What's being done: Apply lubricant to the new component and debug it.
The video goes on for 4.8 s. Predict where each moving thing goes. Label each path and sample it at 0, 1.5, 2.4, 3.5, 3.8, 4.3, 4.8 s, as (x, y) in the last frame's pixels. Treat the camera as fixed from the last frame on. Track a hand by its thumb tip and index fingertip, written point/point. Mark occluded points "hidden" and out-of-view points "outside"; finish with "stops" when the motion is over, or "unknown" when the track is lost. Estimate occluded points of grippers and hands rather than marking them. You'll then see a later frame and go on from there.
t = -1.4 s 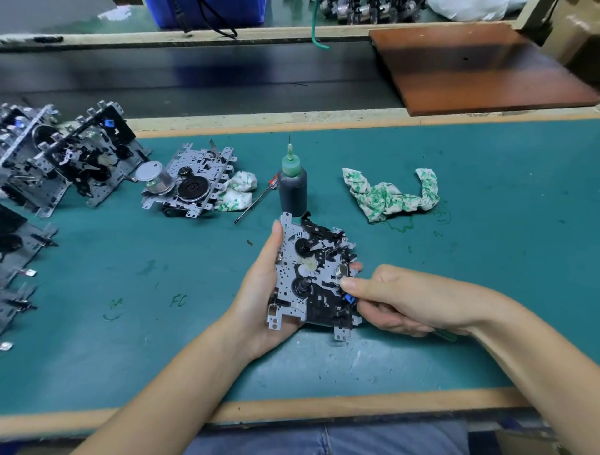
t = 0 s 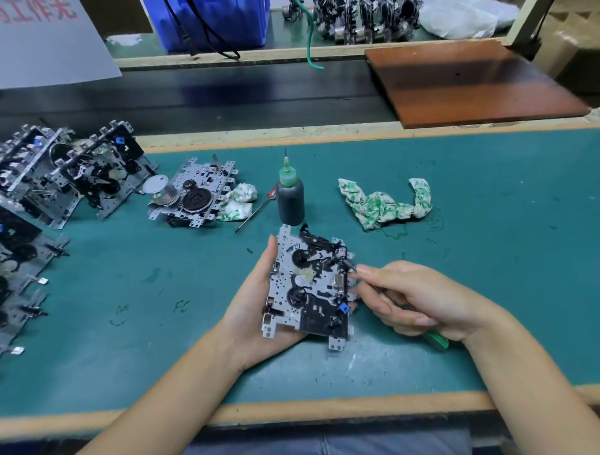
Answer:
metal cassette mechanism: (307, 286) (312, 287) (310, 288) (327, 289) (331, 290) (334, 292) (336, 296)
green-handled screwdriver: (403, 311) (434, 343) (379, 245) (445, 267) stops
left hand: (283, 239)/(342, 258) (281, 239)/(342, 260) (277, 237)/(340, 259) (337, 342)/(268, 346) (337, 338)/(275, 348) (340, 352)/(271, 342) (325, 351)/(271, 353)
right hand: (354, 268)/(387, 310) (340, 286)/(385, 334) (384, 245)/(375, 272) (361, 317)/(389, 302) (362, 318)/(404, 312) (360, 322)/(405, 320) (367, 321)/(403, 308)

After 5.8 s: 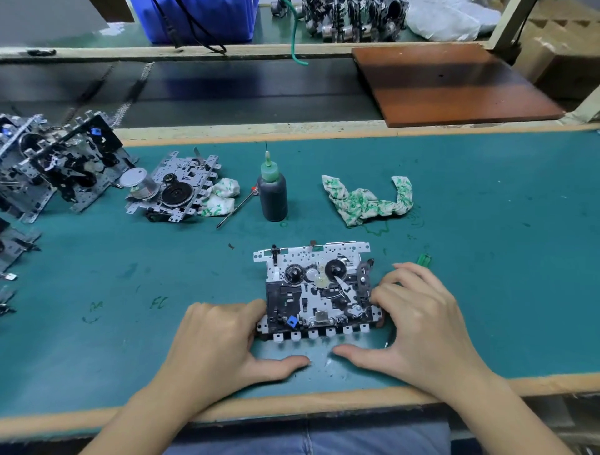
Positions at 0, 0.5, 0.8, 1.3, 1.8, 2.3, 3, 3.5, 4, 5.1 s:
metal cassette mechanism: (318, 292) (316, 291) (316, 292) (317, 292) (318, 291) (316, 289) (325, 296) (301, 286) stops
lubricant bottle with green nozzle: (273, 193) (273, 193) (273, 193) (273, 193) (273, 193) (273, 193) (273, 193) (273, 193) (273, 193) (399, 246)
left hand: (305, 363)/(245, 345) (299, 314)/(240, 337) (315, 355)/(246, 343) (312, 355)/(244, 342) (297, 333)/(246, 338) (316, 332)/(250, 340) (325, 367)/(256, 353) (303, 323)/(240, 341) stops
right hand: (336, 331)/(380, 313) (341, 324)/(384, 321) (340, 323)/(385, 321) (338, 327)/(384, 315) (343, 320)/(387, 315) (338, 327)/(384, 320) (340, 326)/(386, 312) (336, 317)/(361, 297) (353, 303)/(348, 262) (383, 254)/(395, 230)

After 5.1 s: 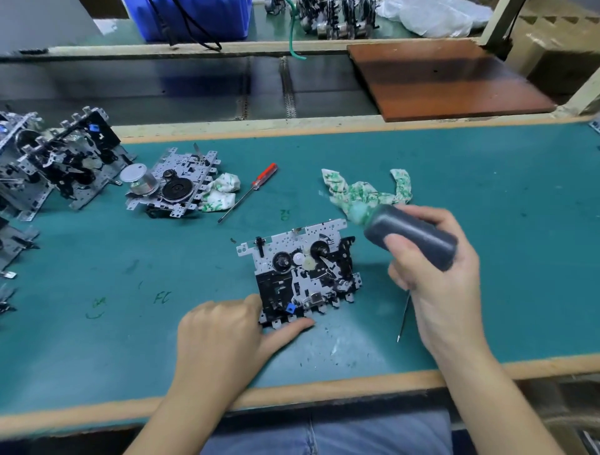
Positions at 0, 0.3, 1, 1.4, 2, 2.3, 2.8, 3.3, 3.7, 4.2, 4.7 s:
metal cassette mechanism: (302, 274) (301, 273) (300, 273) (300, 273) (265, 277) (222, 282) (316, 251) (343, 270) (346, 270) (345, 273) (354, 273)
lubricant bottle with green nozzle: (403, 233) (430, 281) (405, 285) (402, 286) (412, 214) (352, 201) (315, 179) (306, 200) stops
left hand: (310, 317)/(247, 336) (310, 317)/(248, 337) (308, 316)/(244, 343) (308, 317)/(242, 343) (272, 329)/(205, 353) (239, 324)/(133, 323) (380, 330)/(362, 296) (326, 317)/(313, 230) (345, 327)/(317, 230) (352, 335)/(308, 234) (349, 300)/(326, 261)
right hand: (387, 241)/(399, 217) (432, 262)/(424, 254) (393, 269)/(384, 266) (390, 269)/(381, 264) (407, 219)/(435, 208) (339, 209)/(354, 181) (312, 186)/(320, 161) (314, 199)/(314, 170) (348, 171)/(351, 157) (429, 214)/(422, 259) (375, 286)/(376, 320)

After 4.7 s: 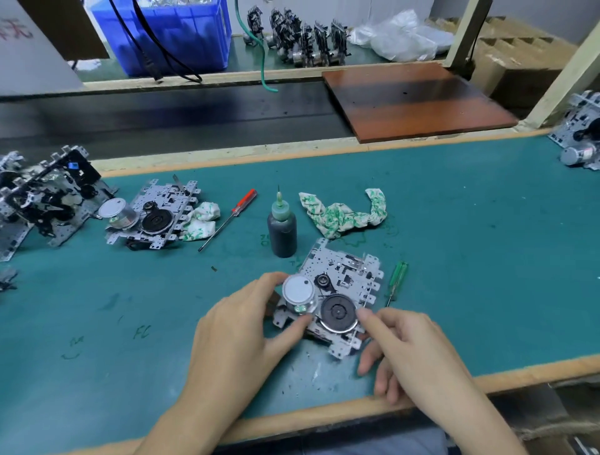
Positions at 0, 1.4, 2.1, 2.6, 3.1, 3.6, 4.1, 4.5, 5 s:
metal cassette mechanism: (330, 296) (347, 347) (349, 349) (349, 350) (348, 344) (350, 344) (356, 320) (516, 210) (570, 142)
left hand: (325, 324)/(301, 286) (357, 331)/(354, 323) (352, 330)/(352, 324) (346, 323)/(351, 323) (344, 322)/(348, 324) (345, 323)/(349, 325) (351, 250)/(348, 270) (518, 171)/(497, 163) (550, 145)/(556, 101)
right hand: (352, 307)/(355, 341) (352, 363)/(351, 324) (381, 374)/(369, 299) (345, 357)/(343, 317) (354, 364)/(343, 313) (401, 321)/(382, 329) (346, 317)/(381, 312) (535, 187)/(571, 215) (571, 115)/(593, 129)

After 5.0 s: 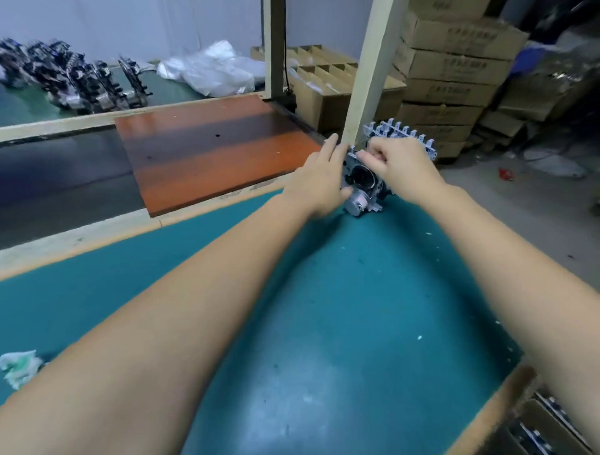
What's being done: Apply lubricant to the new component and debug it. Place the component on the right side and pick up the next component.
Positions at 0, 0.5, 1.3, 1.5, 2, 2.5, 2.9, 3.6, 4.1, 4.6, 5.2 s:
metal cassette mechanism: (366, 180) (374, 165) hidden hidden hidden hidden hidden hidden hidden hidden hidden
left hand: (351, 186)/(344, 139) (374, 214)/(363, 177) unknown
right hand: (358, 153)/(379, 166) (367, 135)/(386, 128) unknown

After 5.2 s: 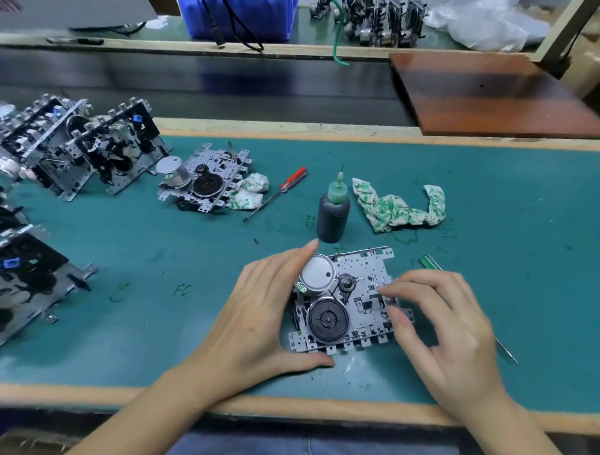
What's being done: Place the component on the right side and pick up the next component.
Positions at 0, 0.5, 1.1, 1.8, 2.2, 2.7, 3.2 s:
lubricant bottle with green nozzle: (333, 212) (334, 212) (425, 177) (407, 208) (365, 220) (357, 226) (361, 220)
metal cassette mechanism: (345, 300) (349, 293) (351, 241) (329, 226) (324, 227) stops
left hand: (345, 360)/(321, 237) (334, 355)/(326, 230) (337, 298)/(341, 190) (331, 282)/(318, 180) stops
right hand: (395, 295)/(384, 287) (322, 224)/(333, 187) (425, 168)/(429, 165) (430, 187)/(404, 199) (361, 208)/(353, 221) (346, 215)/(354, 226) (343, 209)/(356, 214)

